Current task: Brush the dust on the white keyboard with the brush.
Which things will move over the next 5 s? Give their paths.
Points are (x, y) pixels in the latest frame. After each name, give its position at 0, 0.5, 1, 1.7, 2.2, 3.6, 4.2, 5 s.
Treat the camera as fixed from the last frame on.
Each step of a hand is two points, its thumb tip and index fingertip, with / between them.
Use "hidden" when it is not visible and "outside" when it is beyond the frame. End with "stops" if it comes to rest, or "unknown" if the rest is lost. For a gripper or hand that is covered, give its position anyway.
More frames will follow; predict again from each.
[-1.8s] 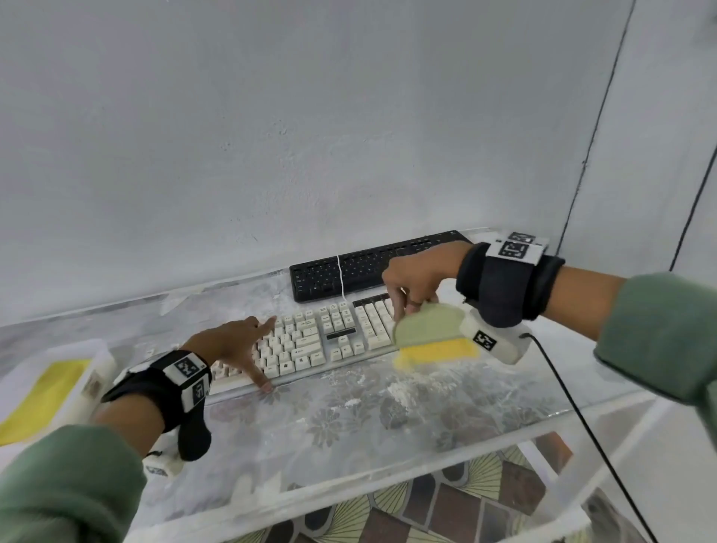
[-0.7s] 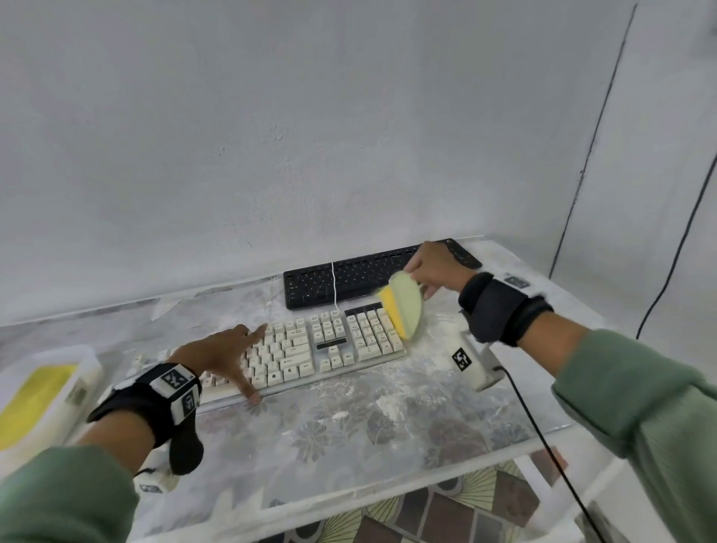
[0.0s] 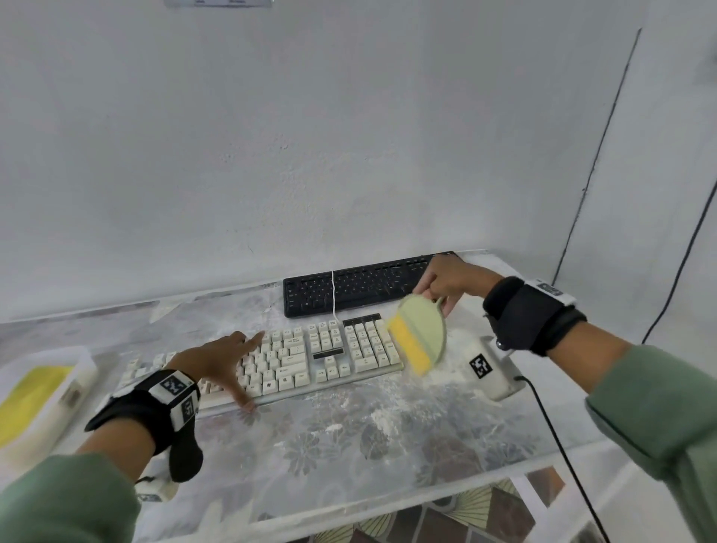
green hand brush with yellow bristles: (418, 333) (380, 308) (341, 320) (329, 360) (301, 348) (201, 308) (165, 323) (277, 322)
white keyboard: (271, 363) (269, 363) (263, 365) (263, 366) (263, 367) (265, 361) (248, 359) (248, 357)
left hand: (257, 414)/(261, 329) (255, 412)/(261, 329) (252, 409)/(260, 329) (252, 408)/(258, 329) (144, 430)/(165, 345) (140, 417)/(138, 358) (137, 412)/(142, 360) (113, 402)/(149, 339)
right hand: (430, 296)/(415, 295) (394, 285)/(386, 280) (348, 292)/(346, 290) (325, 326)/(322, 317) (296, 316)/(289, 308) (188, 299)/(168, 296) (155, 313)/(136, 318) (265, 308)/(251, 313)

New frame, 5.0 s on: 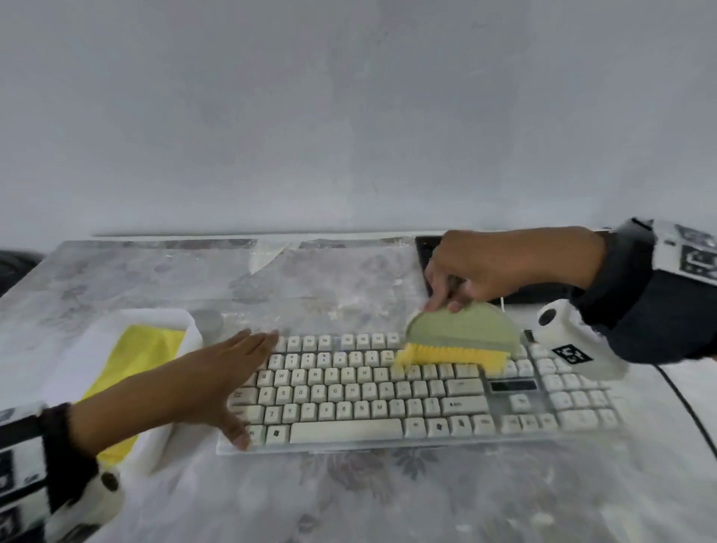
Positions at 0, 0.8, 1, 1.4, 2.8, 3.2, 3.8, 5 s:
green hand brush with yellow bristles: (460, 337) (574, 359) (596, 410) (606, 350) (711, 524) (661, 525) (642, 504) (696, 507)
white keyboard: (420, 389) (415, 399) (421, 402) (447, 398) (424, 399) (432, 403) (432, 404) (428, 395)
left hand: (254, 452)/(271, 321) (345, 464)/(341, 314) (429, 473)/(435, 331) (463, 470)/(465, 328) (437, 467)/(488, 337) (440, 463)/(505, 349) (441, 462)/(503, 350) (444, 454)/(477, 323)
right hand: (442, 310)/(416, 310) (598, 313)/(578, 318) (590, 359)/(592, 362) (622, 310)/(597, 289) outside/(675, 437) (641, 475)/(629, 494) (637, 462)/(579, 447) (692, 455)/(629, 444)

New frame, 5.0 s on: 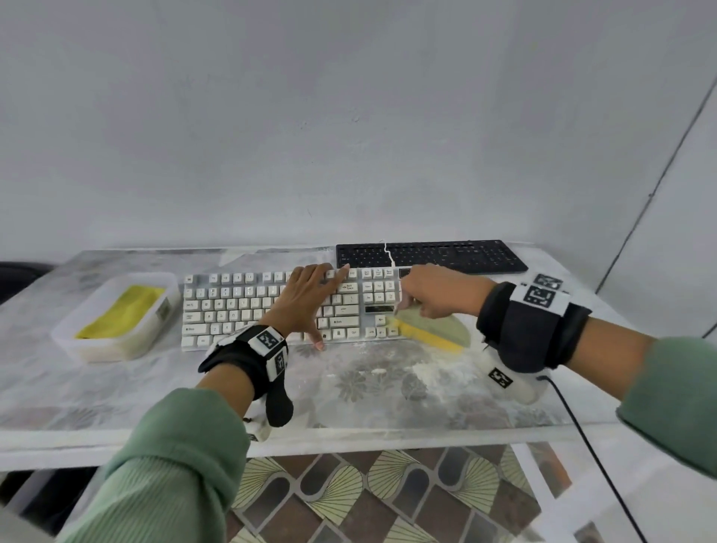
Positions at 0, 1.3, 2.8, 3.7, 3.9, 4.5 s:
green hand brush with yellow bristles: (431, 328) (429, 312) (454, 321) (380, 321) (427, 321) (462, 311)
left hand: (327, 346)/(343, 264) (328, 346)/(346, 262) (328, 345)/(343, 265) (322, 342)/(339, 285) stops
right hand: (422, 297)/(404, 305) (420, 284)/(413, 296) (456, 299)/(432, 290) (362, 305)/(349, 307) (416, 307)/(403, 313) (450, 296)/(451, 313)

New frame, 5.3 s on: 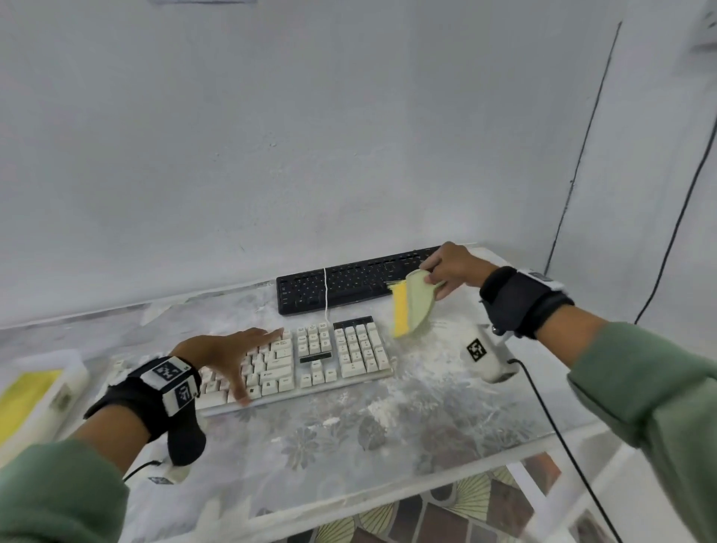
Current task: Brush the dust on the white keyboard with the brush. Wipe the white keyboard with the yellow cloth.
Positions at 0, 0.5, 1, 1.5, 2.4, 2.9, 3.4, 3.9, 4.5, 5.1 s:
green hand brush with yellow bristles: (411, 303) (410, 343) (412, 352) (416, 348) (419, 353) (302, 339) (67, 359) (38, 351) outside (2, 414)
folded yellow cloth: (22, 403) (22, 403) (22, 403) (22, 403) (22, 403) (22, 403) (22, 403) (36, 417) outside outside
left hand: (251, 410)/(279, 330) (242, 409)/(275, 328) (240, 409)/(276, 329) (239, 409)/(276, 329) (242, 409)/(279, 329) (207, 374)/(211, 334) outside (48, 407)/(40, 376) outside outside
right hand: (429, 284)/(423, 274) (413, 319)/(404, 309) (413, 321)/(409, 320) (421, 317)/(413, 311) (424, 322)/(414, 309) (324, 307)/(316, 292) (125, 321)/(117, 308) (99, 318)/(95, 307) (63, 329)/(60, 325) (64, 342)/(70, 318)

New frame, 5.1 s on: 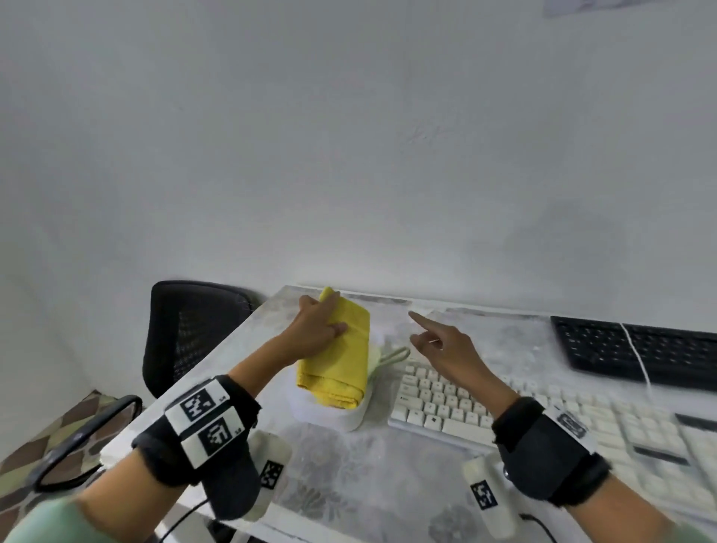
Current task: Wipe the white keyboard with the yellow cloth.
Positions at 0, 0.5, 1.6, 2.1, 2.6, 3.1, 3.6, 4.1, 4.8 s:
folded yellow cloth: (337, 353) (599, 407) outside outside outside outside outside outside outside
white keyboard: (555, 431) (555, 431) (513, 410) (521, 410) (518, 412) stops
left hand: (344, 320)/(337, 288) (593, 373)/(576, 324) (605, 485)/(604, 377) (614, 493)/(617, 372) (625, 498)/(625, 367) (622, 499)/(628, 373) (617, 498)/(633, 378) (616, 509)/(639, 386) (618, 535)/(595, 389)
right hand: (409, 333)/(408, 310) (621, 380)/(627, 334) outside outside outside outside outside outside outside

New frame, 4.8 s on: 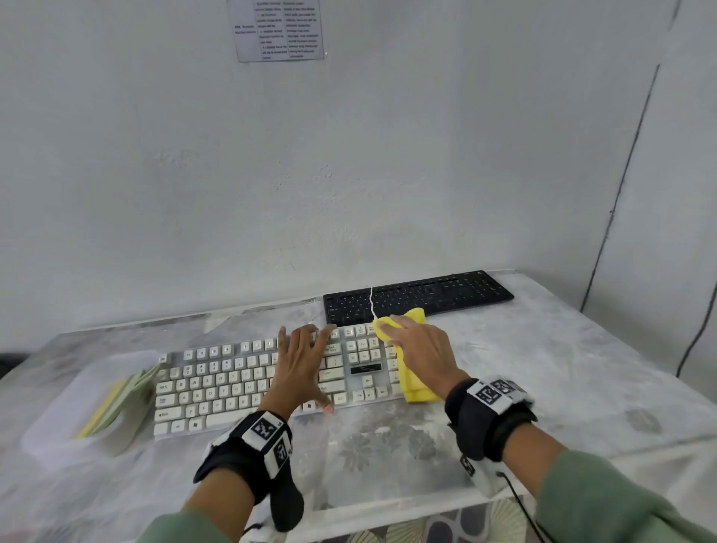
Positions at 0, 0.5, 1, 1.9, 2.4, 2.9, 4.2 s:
folded yellow cloth: (412, 359) (434, 360) (408, 366) (423, 361) (419, 360) (419, 357) (470, 421)
left hand: (334, 434)/(324, 340) (336, 416)/(334, 326) (334, 424)/(331, 331) (334, 426)/(331, 331) (334, 418)/(335, 328) (333, 421)/(332, 330) (334, 407)/(326, 323)
right hand: (410, 364)/(382, 339) (419, 326)/(414, 307) (392, 336)/(380, 314) (415, 330)/(387, 318) (399, 332)/(388, 315) (401, 327)/(389, 312) (440, 390)/(438, 369)

